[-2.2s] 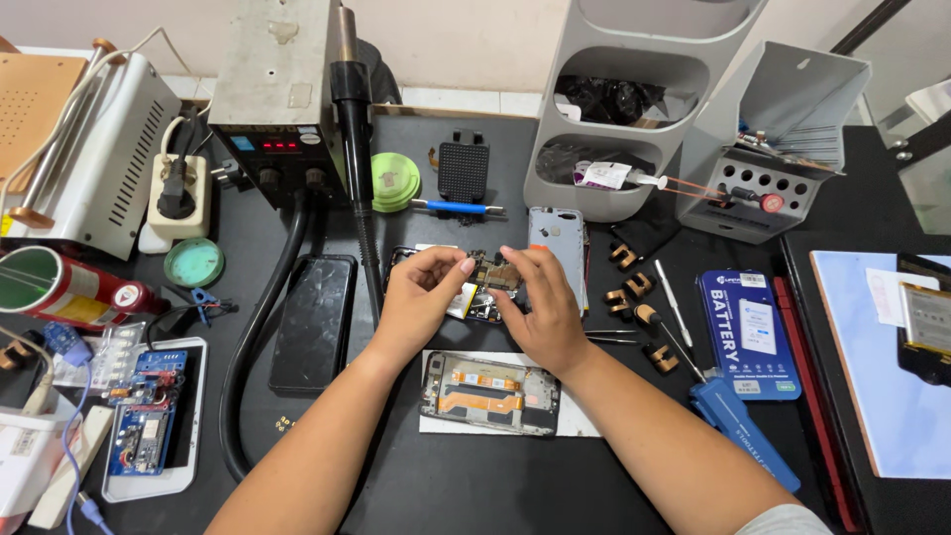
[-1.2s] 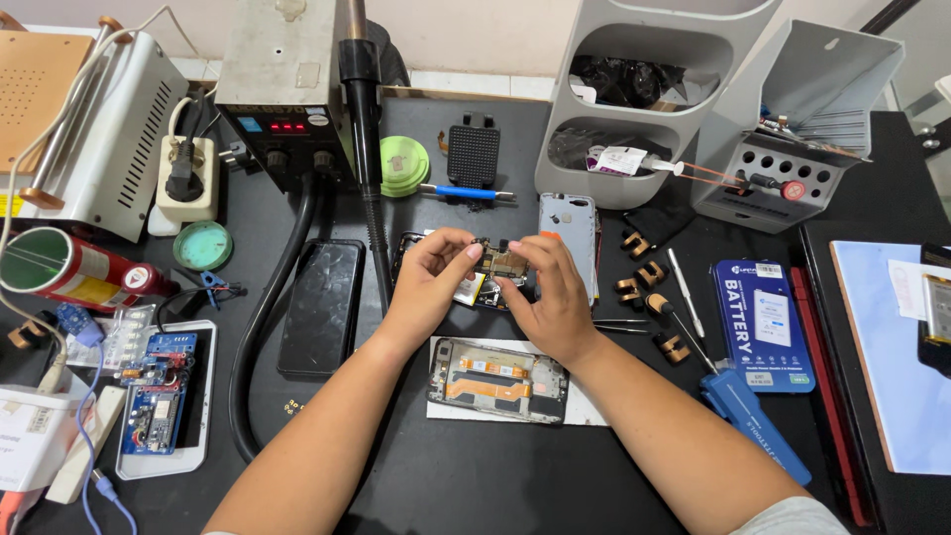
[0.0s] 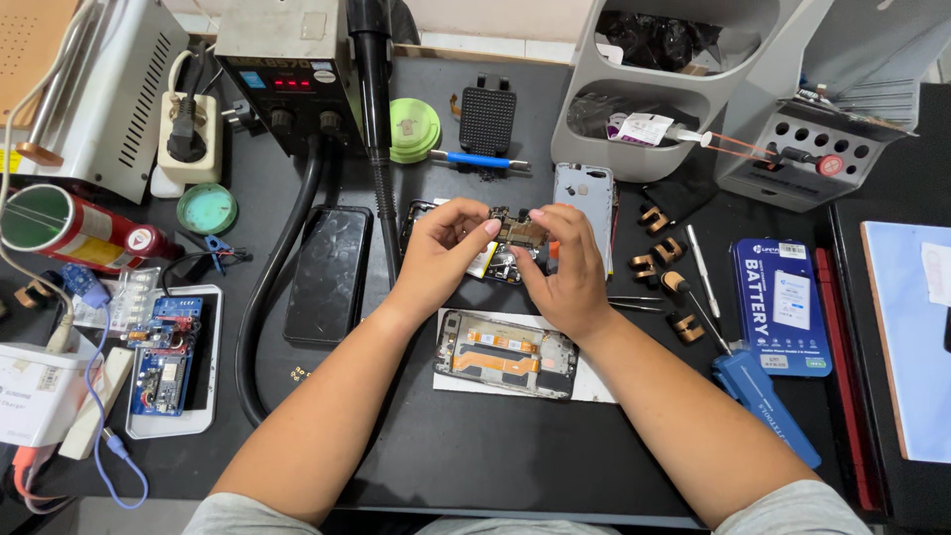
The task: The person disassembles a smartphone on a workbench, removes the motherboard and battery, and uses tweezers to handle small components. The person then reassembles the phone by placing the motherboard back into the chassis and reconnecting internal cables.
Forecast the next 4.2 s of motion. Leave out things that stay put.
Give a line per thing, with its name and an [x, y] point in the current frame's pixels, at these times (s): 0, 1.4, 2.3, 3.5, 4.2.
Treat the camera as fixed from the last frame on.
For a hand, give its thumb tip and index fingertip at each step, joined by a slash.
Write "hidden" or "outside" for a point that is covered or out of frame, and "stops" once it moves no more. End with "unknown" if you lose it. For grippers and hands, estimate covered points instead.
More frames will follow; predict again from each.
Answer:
smartphone motherboard: [520, 232] [555, 215] [559, 212] [549, 215] [537, 226]
phone chassis with orange flex cable: [507, 354] [507, 354] [531, 365] [484, 255] [492, 267]
left hand: [496, 226]/[496, 222] [531, 364]/[517, 295] [515, 401]/[540, 332] [468, 205]/[489, 201] [497, 238]/[506, 218]
right hand: [513, 251]/[535, 212] [544, 230]/[578, 196] [547, 227]/[584, 193] [537, 229]/[568, 196] [527, 236]/[551, 204]

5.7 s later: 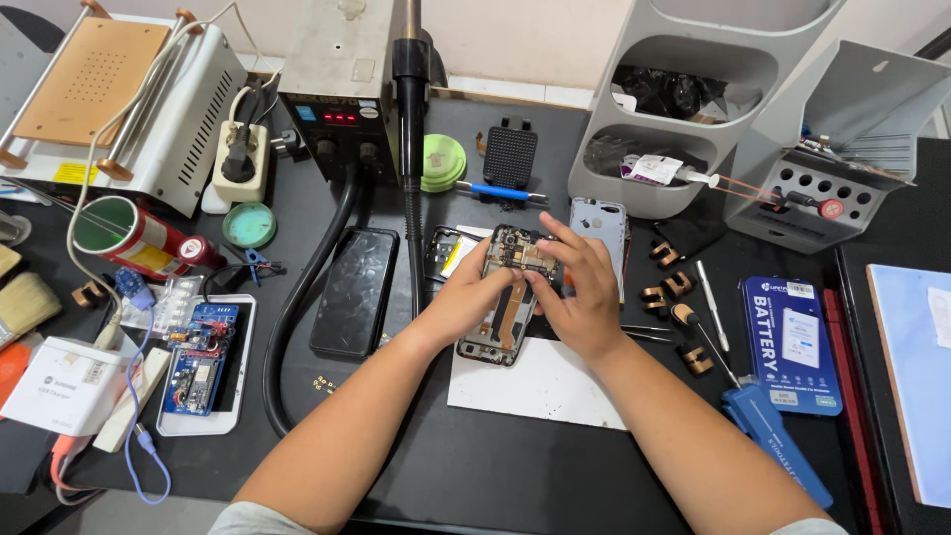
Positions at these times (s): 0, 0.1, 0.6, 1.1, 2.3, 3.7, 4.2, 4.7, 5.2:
right hand: [527, 274]/[541, 242] [527, 275]/[539, 242] [530, 274]/[534, 240] [527, 274]/[531, 241] [532, 273]/[527, 245] [530, 271]/[522, 241] [531, 272]/[523, 241] [532, 273]/[523, 243] [532, 276]/[535, 244]

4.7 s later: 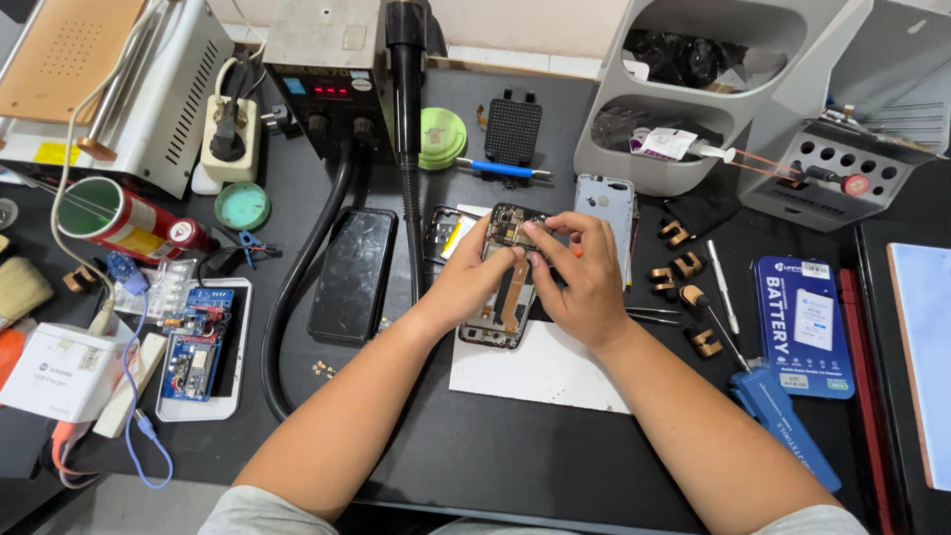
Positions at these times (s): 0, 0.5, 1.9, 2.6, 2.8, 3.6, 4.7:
smartphone motherboard: [516, 230] [519, 231] [534, 243] [540, 245] [541, 245] [535, 238] [544, 241]
phone chassis with orange flex cable: [502, 279] [504, 279] [524, 282] [530, 282] [531, 282] [528, 280] [535, 284]
left hand: [517, 251]/[524, 228] [515, 254]/[526, 224] [526, 249]/[537, 235] [514, 247]/[536, 239] [510, 246]/[535, 242] [493, 234]/[540, 225] [514, 252]/[543, 231]
right hand: [535, 255]/[526, 224] [535, 258]/[539, 225] [532, 269]/[556, 214] [538, 262]/[545, 237] [540, 262]/[546, 237] [524, 276]/[545, 230] [528, 262]/[548, 233]

